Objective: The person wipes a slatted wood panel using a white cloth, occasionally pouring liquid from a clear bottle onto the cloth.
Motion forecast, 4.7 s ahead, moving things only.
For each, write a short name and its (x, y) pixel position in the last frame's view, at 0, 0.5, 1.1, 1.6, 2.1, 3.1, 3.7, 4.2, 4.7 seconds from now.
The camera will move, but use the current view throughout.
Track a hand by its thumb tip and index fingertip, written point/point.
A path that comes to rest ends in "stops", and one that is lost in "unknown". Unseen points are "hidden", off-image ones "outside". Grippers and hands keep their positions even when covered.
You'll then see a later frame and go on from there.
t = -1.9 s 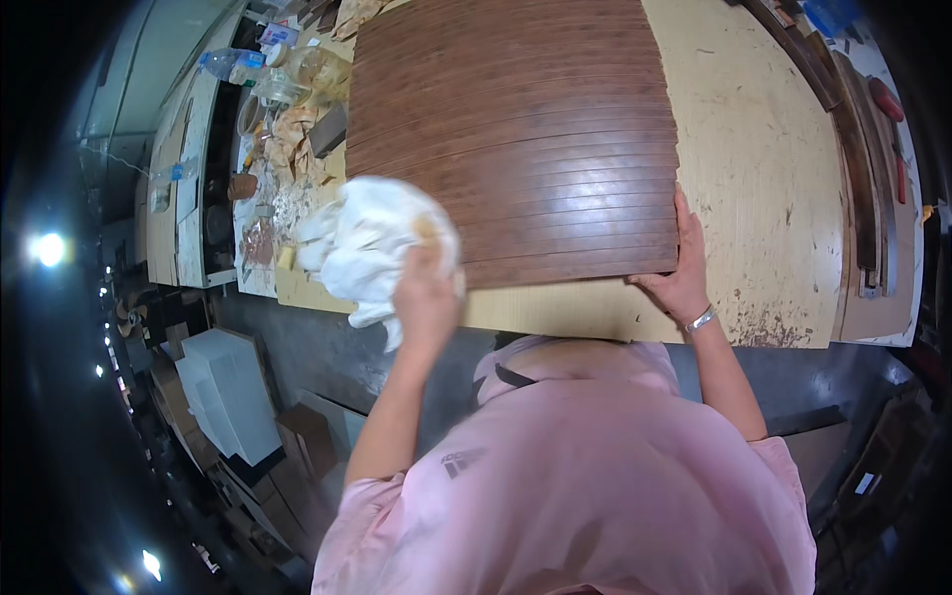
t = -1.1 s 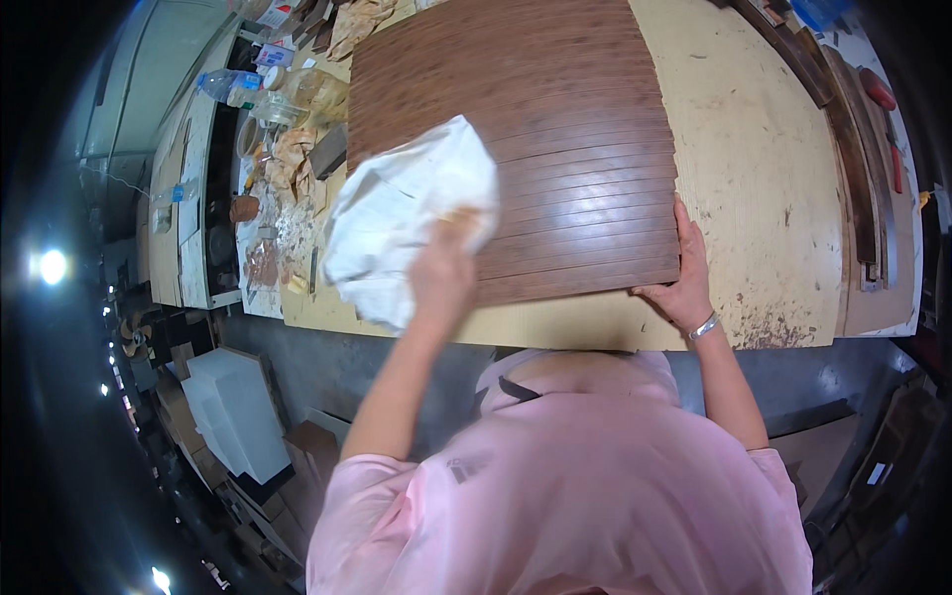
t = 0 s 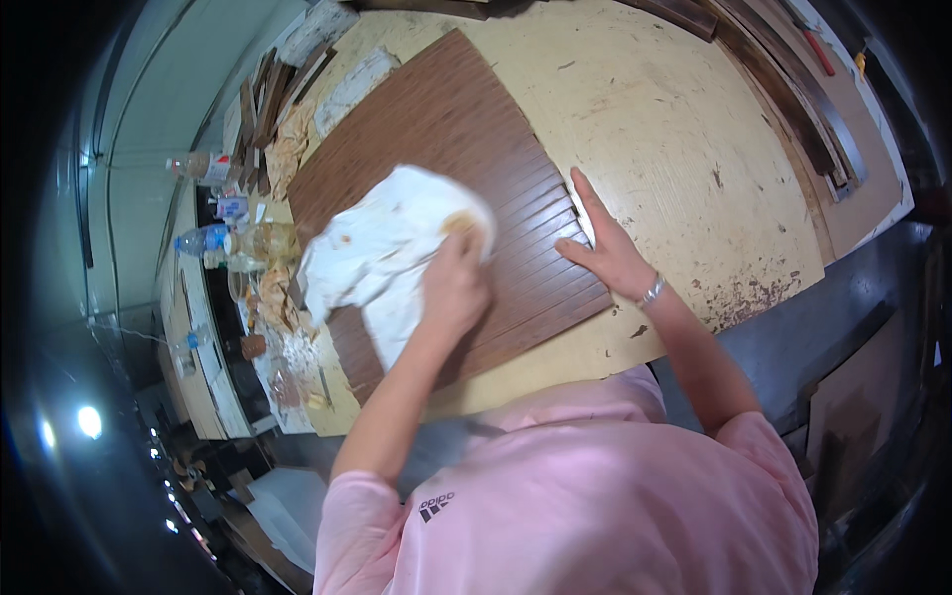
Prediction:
stained white cloth: (394, 253) (435, 168) (413, 158) (385, 173) (389, 151) (331, 226) (356, 226) (334, 276) (319, 303)
slatted wood panel: (446, 201) (446, 201) (446, 201) (446, 201) (464, 218) (458, 224) (454, 231) (373, 246) (373, 246)
left hand: (479, 261)/(477, 232) (516, 199)/(533, 170) (466, 218)/(484, 185) (440, 232)/(455, 200) (461, 179)/(473, 147) (382, 275)/(377, 253) (413, 262)/(424, 245) (299, 322)/(299, 313) (318, 369)/(317, 361)
right hand: (558, 245)/(577, 172) (540, 210)/(553, 162) (545, 211)/(560, 164) (544, 215)/(559, 167) (511, 157)/(535, 112) (528, 141)/(549, 106) (500, 215)/(514, 164) (372, 304)/(375, 302) (327, 298)/(329, 287)

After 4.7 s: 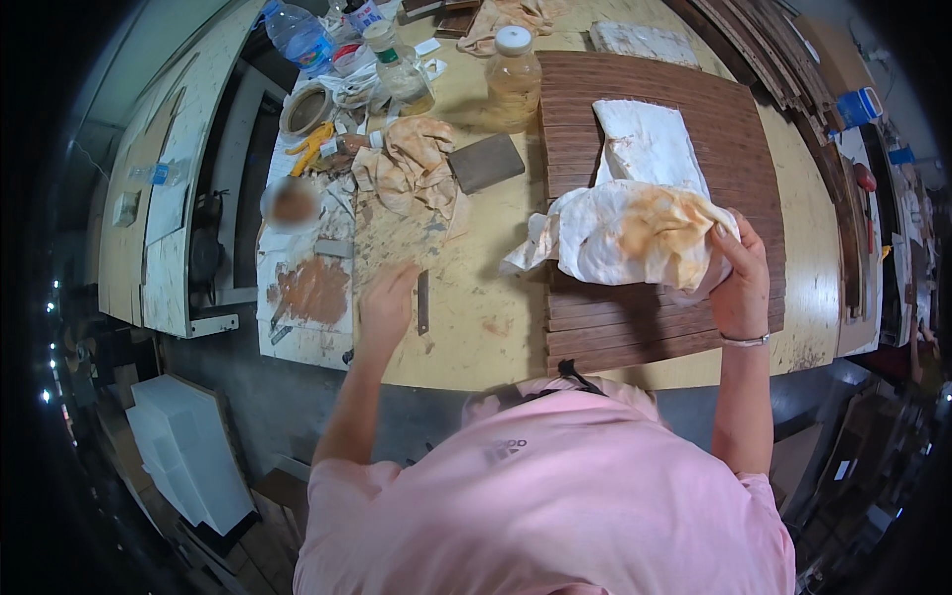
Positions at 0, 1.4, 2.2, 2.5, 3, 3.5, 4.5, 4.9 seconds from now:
stained white cloth: (632, 211) (621, 271) (635, 281) (623, 266) (626, 245) (562, 238) (522, 204) (505, 194)
dark grey sanding block: (486, 162) (486, 162) (458, 90) (441, 65) (465, 61) stops
left hand: (411, 282)/(416, 271) (323, 302)/(319, 296) (456, 99)/(434, 98) (430, 72)/(424, 81) (598, 245)/(600, 239) (497, 200)/(506, 198) (474, 176)/(453, 141) (444, 194)/(455, 177)
right hand: (716, 227)/(701, 213) (688, 280)/(665, 268) (694, 309)/(677, 318) (685, 291)/(663, 289) (606, 299)/(592, 269) (625, 244)/(629, 251) (545, 159)/(537, 147) (527, 84)/(546, 67)

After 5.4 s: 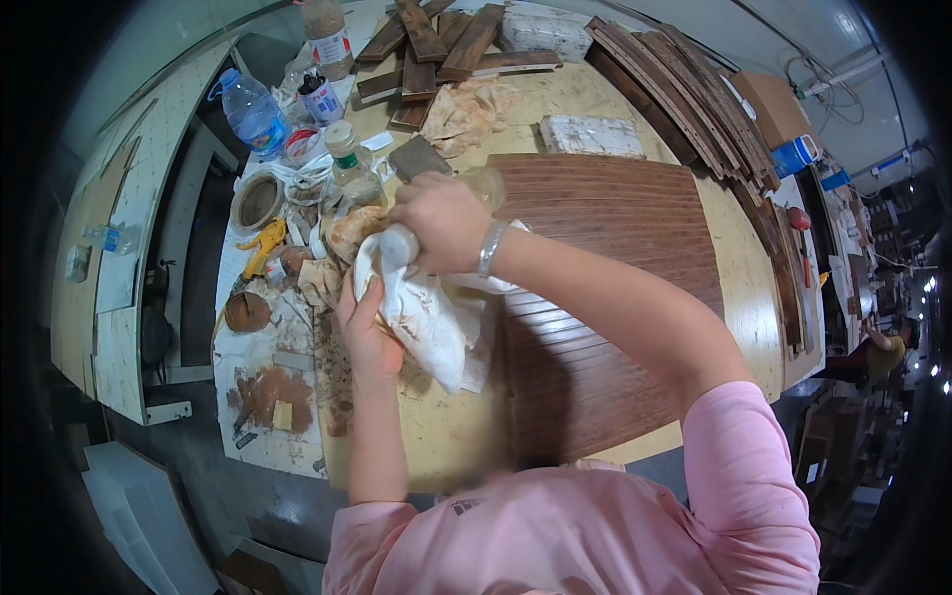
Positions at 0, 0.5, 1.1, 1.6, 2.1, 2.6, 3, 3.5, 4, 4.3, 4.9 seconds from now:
stained white cloth: (431, 315) (443, 315) (421, 314) (443, 320) (564, 304) (626, 280) (654, 265) (669, 246) (652, 245) (649, 228) (609, 262)
clear white-capped bottle of yellow liquid: (454, 205) (496, 180) (471, 180) (447, 204) (439, 218) stops
left hand: (374, 280)/(372, 251) (392, 282)/(394, 253) (365, 302)/(354, 268) (431, 335)/(415, 284) (614, 352)/(646, 341) (644, 332)/(670, 330) (679, 308)/(699, 310) (692, 297)/(710, 294) (665, 298)/(680, 291) (671, 277)/(691, 265) (587, 345)/(618, 334)
right hand: (410, 252)/(403, 228) (449, 246)/(453, 230) (419, 218)/(419, 205) (426, 216)/(436, 175) (692, 319)/(713, 303) (689, 314)/(709, 301) (695, 319)/(713, 303) stops

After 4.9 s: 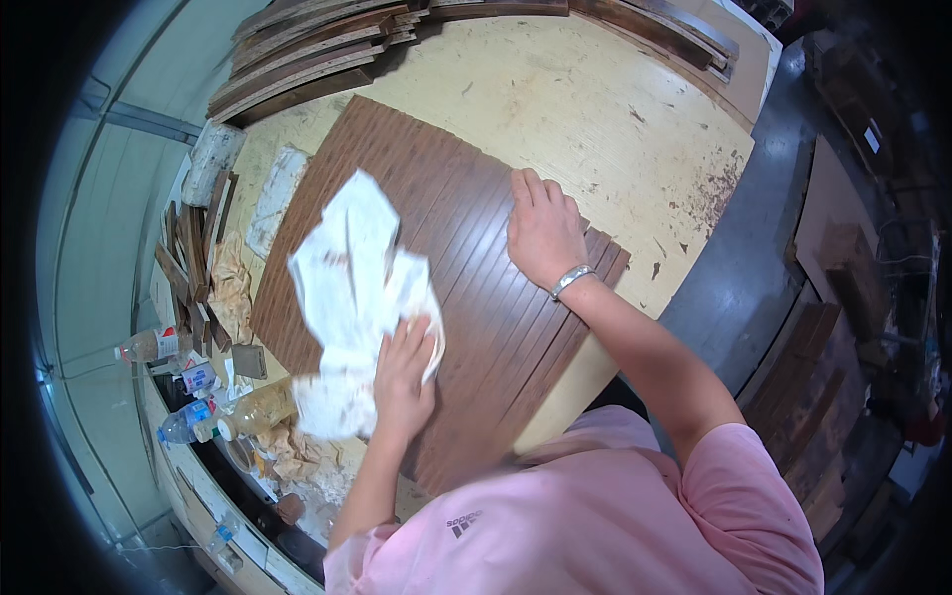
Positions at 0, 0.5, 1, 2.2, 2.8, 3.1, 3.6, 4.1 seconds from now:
stained white cloth: (354, 305) (375, 314) (425, 251) (354, 381) (374, 412) (412, 412) (376, 427) (362, 426)
left hand: (419, 372)/(433, 336) (445, 383)/(458, 348) (527, 285)/(530, 243) (435, 437)/(431, 406) (446, 475)/(445, 449) (496, 450)/(497, 421) (451, 457)/(442, 433) (441, 459)/(425, 436)
right hand: (512, 218)/(520, 173) (561, 203)/(559, 170) (559, 204)/(546, 188) (505, 299)/(495, 250) (498, 341)/(485, 298) (505, 341)/(487, 300) (500, 339)/(480, 297) (498, 344)/(481, 300)

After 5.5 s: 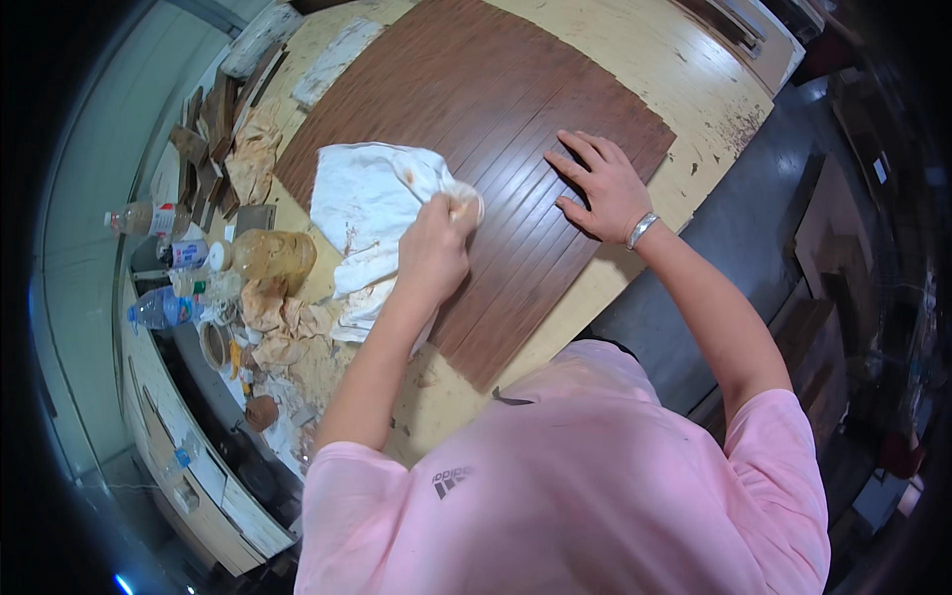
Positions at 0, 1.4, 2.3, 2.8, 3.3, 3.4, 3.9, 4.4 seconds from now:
stained white cloth: (384, 223) (394, 338) (364, 346) (366, 340) (344, 349) (342, 349) (349, 352) (351, 353)
clear white-capped bottle of yellow liquid: (268, 257) (268, 257) (268, 257) (268, 257) (264, 257) (261, 281) (279, 225) (283, 226)
left hand: (454, 241)/(474, 217) (422, 353)/(427, 330) (328, 353)/(337, 340) (334, 358)/(334, 333) (302, 346)/(302, 325) stops
right hand: (564, 198)/(551, 155) (569, 185)/(555, 145) (321, 249)/(322, 243) (336, 227)/(331, 221) (256, 269)/(252, 246) (265, 287)/(252, 274) (305, 291)/(304, 281) (311, 298)/(311, 286)

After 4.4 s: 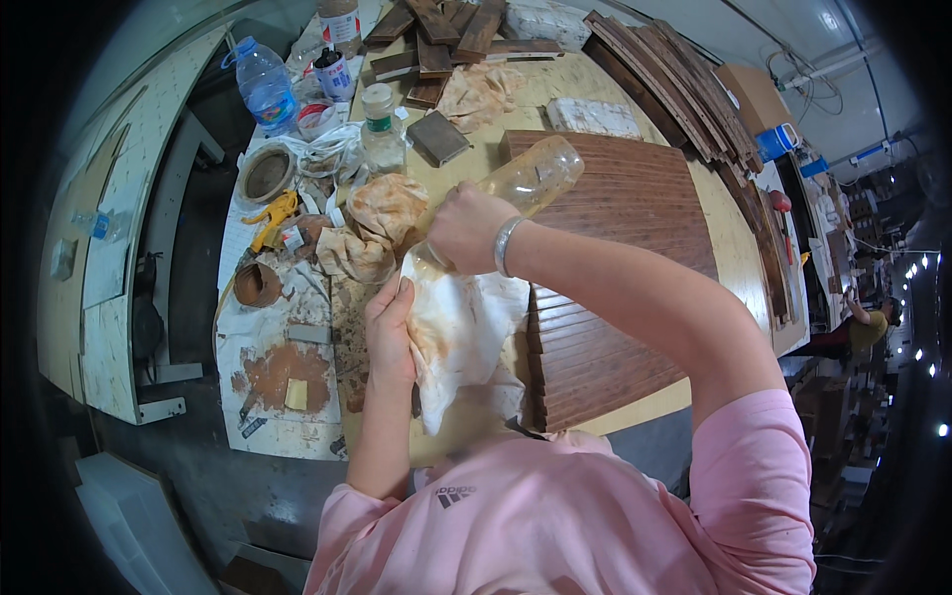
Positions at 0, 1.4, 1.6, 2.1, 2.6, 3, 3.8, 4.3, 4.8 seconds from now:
stained white cloth: (458, 330) (479, 271) (516, 315) (502, 326) (534, 281) (549, 291) (565, 323) (584, 263) (669, 247)
clear white-capped bottle of yellow liquid: (513, 186) (483, 198) stops
left hand: (409, 282)/(420, 261) (520, 334)/(525, 332) (528, 378)/(539, 369) (531, 403)/(538, 400) (559, 351)/(560, 339) (523, 355)/(536, 348) (577, 424)/(593, 423) (600, 323)/(599, 313) (675, 284)/(668, 270)
right hand: (458, 253)/(469, 245) (602, 409)/(619, 348) (603, 403)/(621, 346) (602, 399)/(622, 345) (600, 400)/(625, 345) (599, 403)/(622, 347) (603, 400)/(622, 348) (603, 405)/(626, 353) (699, 333)/(714, 302)

